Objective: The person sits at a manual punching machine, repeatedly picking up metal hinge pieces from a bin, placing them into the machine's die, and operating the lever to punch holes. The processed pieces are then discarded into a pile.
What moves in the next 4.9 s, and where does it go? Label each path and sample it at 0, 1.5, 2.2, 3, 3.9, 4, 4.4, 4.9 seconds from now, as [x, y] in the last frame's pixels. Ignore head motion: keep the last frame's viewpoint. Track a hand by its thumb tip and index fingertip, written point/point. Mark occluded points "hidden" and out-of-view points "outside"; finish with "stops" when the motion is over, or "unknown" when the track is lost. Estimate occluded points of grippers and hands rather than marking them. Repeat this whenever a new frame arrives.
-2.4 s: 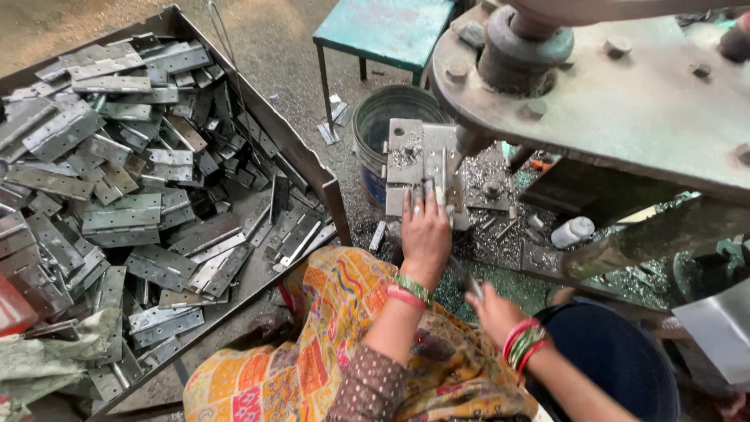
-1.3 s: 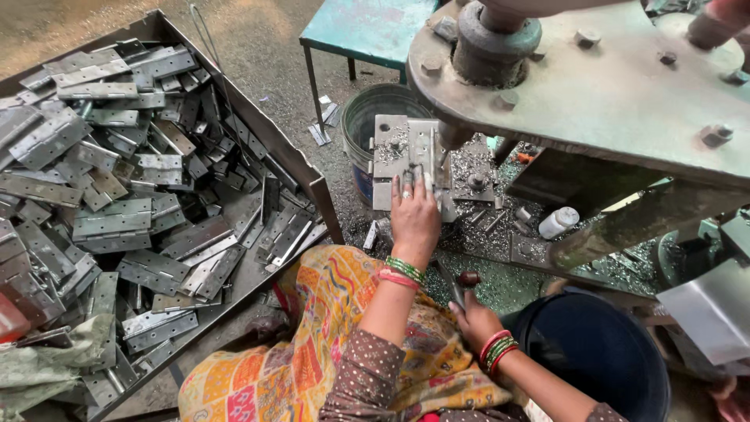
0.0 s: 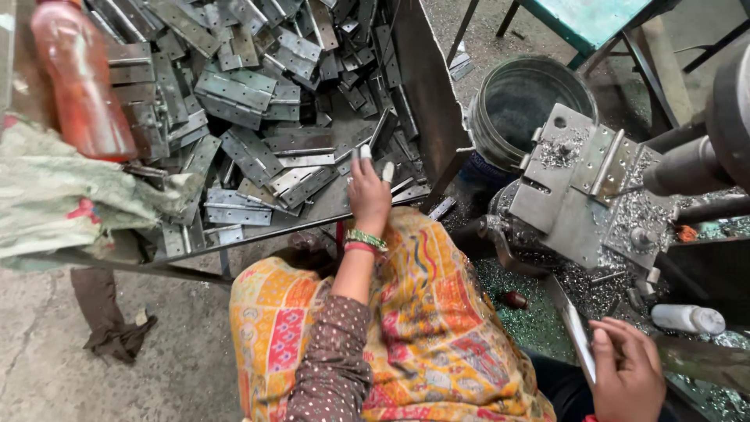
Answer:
metal machine lever: [571, 322] [601, 330] [538, 324] [563, 308] [568, 311] [569, 311] [574, 310] [547, 322]
steel hinge: hidden [606, 226] [601, 178] [589, 171] [604, 191] [605, 203] [608, 217] [606, 196]
left hand: [385, 173]/[364, 156] [589, 263]/[605, 233] [573, 230]/[558, 212] [565, 202]/[563, 186] [584, 236]/[583, 212] [587, 248]/[584, 225] [598, 256]/[591, 229] [587, 234]/[582, 213]
right hand: [600, 330]/[598, 324] [619, 336]/[612, 332] [529, 350]/[553, 338] [551, 332]/[576, 336] [554, 334]/[579, 336] [552, 333]/[580, 336] [558, 330]/[584, 331] [534, 346]/[553, 337]

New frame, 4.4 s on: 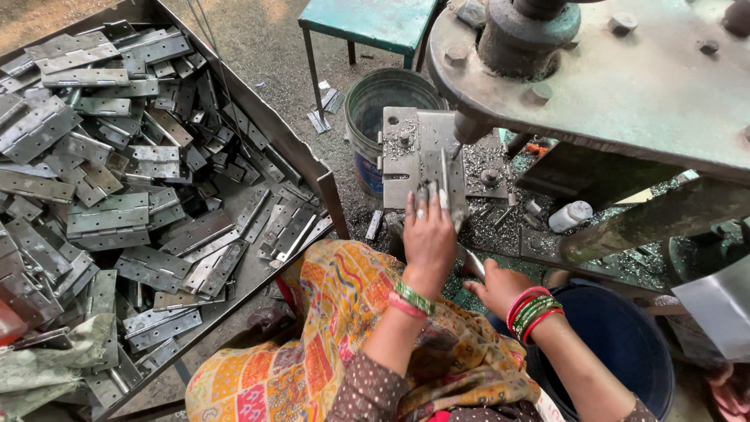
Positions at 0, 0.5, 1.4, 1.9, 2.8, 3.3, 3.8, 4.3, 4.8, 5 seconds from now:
metal machine lever: [471, 263] [463, 283] [463, 272] [460, 283] [466, 270] [465, 263] [482, 275] [482, 275] [482, 275] [474, 266]
steel hinge: [443, 181] [438, 165] [437, 167] [441, 151] [437, 136] [435, 141] [457, 209] [416, 175] [448, 182] [448, 181]
left hand: [451, 213]/[438, 195] [440, 200]/[430, 185] [442, 198]/[431, 181] [438, 197]/[432, 184] [432, 173]/[427, 160] [437, 182]/[429, 168] [454, 225]/[450, 221] [442, 196]/[438, 177] [449, 216]/[442, 201] [446, 215]/[440, 201]
right hand: [466, 285]/[489, 275] [463, 308]/[475, 292] [464, 299]/[485, 288] [459, 310]/[475, 300] [465, 296]/[486, 288] [477, 270]/[482, 262] [513, 257]/[502, 248] [509, 258]/[500, 251] [507, 261]/[501, 255] [486, 281]/[496, 266]

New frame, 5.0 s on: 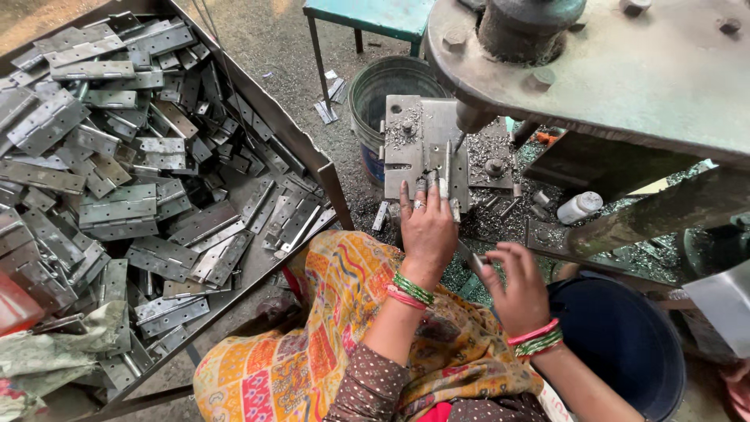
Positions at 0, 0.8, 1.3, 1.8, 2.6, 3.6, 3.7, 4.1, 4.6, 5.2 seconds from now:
metal machine lever: [472, 259] [465, 280] [470, 254] [466, 272] [467, 255] [450, 251] [449, 250] [450, 245] [458, 247] [465, 249]
steel hinge: [448, 173] [441, 156] [442, 142] [443, 143] [434, 120] stops
steel hinge: hidden hidden hidden hidden hidden [265, 209] [264, 209] [258, 219] [404, 212] [436, 184]
left hand: [444, 208]/[439, 194] [439, 197]/[433, 185] [441, 187]/[437, 176] [443, 184]/[436, 174] [394, 223]/[393, 206] [275, 219]/[267, 218] [270, 219]/[264, 216] [249, 225]/[242, 228] [408, 240]/[407, 240] [446, 215]/[434, 191]
right hand: [485, 274]/[496, 260] [465, 295]/[479, 289] [471, 276]/[489, 272] [464, 294]/[484, 284] [485, 276]/[491, 259] [482, 254]/[482, 256] [479, 253]/[478, 256] [480, 249]/[478, 249] [473, 257]/[478, 255] [464, 277]/[480, 250]

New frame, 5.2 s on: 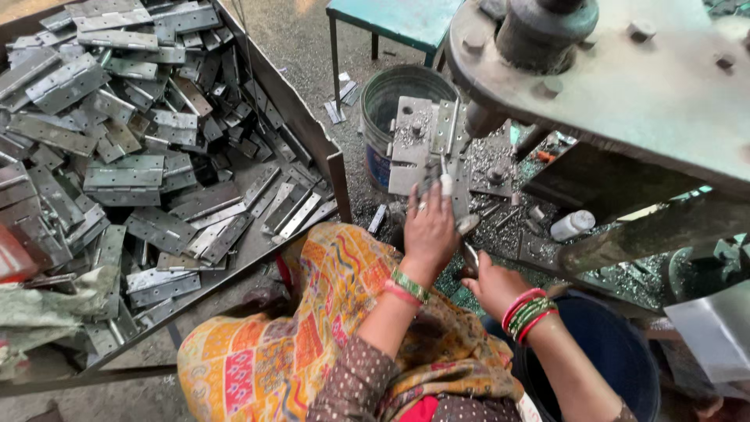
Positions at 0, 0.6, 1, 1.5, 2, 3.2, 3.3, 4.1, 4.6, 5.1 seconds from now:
metal machine lever: [470, 253] [469, 263] [464, 277] [459, 283] [462, 275] [463, 265] [459, 278] [484, 269] stops
steel hinge: [449, 185] [452, 177] [452, 176] [452, 178] [451, 159] [452, 130] [455, 129] [467, 207] [427, 169] [458, 177]
left hand: [456, 217]/[446, 193] [454, 210]/[442, 187] [450, 204]/[441, 183] [450, 205]/[438, 188] [450, 184]/[440, 166] [446, 163]/[442, 149] [444, 163]/[441, 147] [454, 227]/[454, 214] [459, 183]/[455, 173] [451, 204]/[446, 183]
right hand: [466, 281]/[485, 256] [469, 279]/[481, 276] [464, 295]/[479, 287] [456, 301]/[470, 296] [460, 293]/[472, 282] [459, 289]/[480, 281] [455, 303]/[470, 292] [509, 254]/[505, 251] stops

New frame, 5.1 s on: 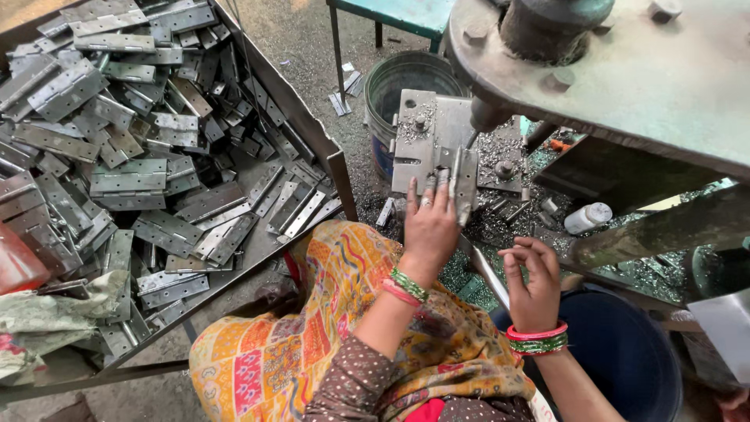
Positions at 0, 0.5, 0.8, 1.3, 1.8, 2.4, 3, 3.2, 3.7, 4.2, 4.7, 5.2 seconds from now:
metal machine lever: [484, 267] [469, 275] [476, 256] [466, 281] [469, 268] [464, 278] [463, 280] [470, 270] [464, 276] [465, 262] stops
steel hinge: [457, 177] [457, 174] [456, 173] [454, 177] [449, 153] [450, 153] [452, 139] [452, 140] [447, 122] stops
steel hinge: [294, 206] [294, 206] [294, 206] [294, 206] [294, 206] [294, 206] [294, 206] [294, 206] [294, 206] [294, 206] [279, 203] [280, 188]
left hand: [450, 205]/[445, 183] [448, 205]/[444, 182] [446, 204]/[443, 187] [447, 209]/[443, 185] [448, 190]/[443, 178] [448, 196]/[439, 185] [449, 185]/[444, 173] [444, 184]/[445, 170] [452, 170]/[447, 166] [314, 220]/[297, 212] [281, 218]/[282, 215] [258, 216]/[252, 205]
right hand: [507, 256]/[502, 254] [462, 296]/[480, 277] [466, 278]/[490, 270] [463, 302]/[482, 273] [467, 293]/[483, 281] [460, 302]/[476, 287] [460, 304]/[476, 289] [463, 293]/[485, 276] [459, 302]/[475, 290] [484, 263]/[486, 258] stops

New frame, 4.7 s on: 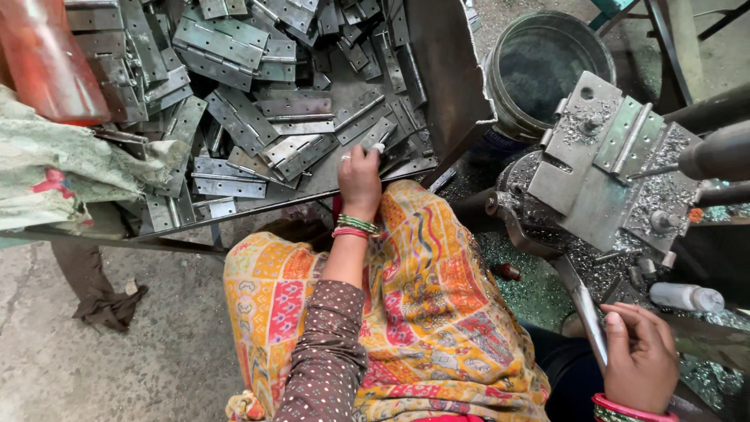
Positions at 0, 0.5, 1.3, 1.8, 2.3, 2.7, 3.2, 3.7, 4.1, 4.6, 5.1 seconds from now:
metal machine lever: [584, 305] [591, 312] [597, 320] [538, 317] [554, 302] [535, 307] [533, 306] [537, 308] [575, 302] [602, 334] [602, 334]
steel hinge: [374, 141] [414, 135] [607, 221] [612, 208] [616, 182] [615, 191] [632, 167] [636, 149] [631, 165] [635, 270] [579, 194]
left hand: [372, 159]/[373, 155] [380, 160]/[378, 143] [609, 268]/[595, 235] [583, 248]/[589, 225] [605, 223]/[594, 199] [595, 236]/[591, 213] [595, 223]/[593, 209] [608, 188]/[604, 174] [607, 212]/[605, 193] [637, 281]/[641, 271] [598, 220]/[585, 187]
right hand: [612, 314]/[608, 310] [616, 323]/[610, 317] [608, 327]/[607, 316] [529, 338]/[548, 327] [543, 322]/[565, 324] [522, 327]/[544, 328] [520, 332]/[537, 330] [526, 331]/[544, 328] [583, 318]/[592, 309] [654, 344]/[650, 325] [646, 341]/[630, 322]

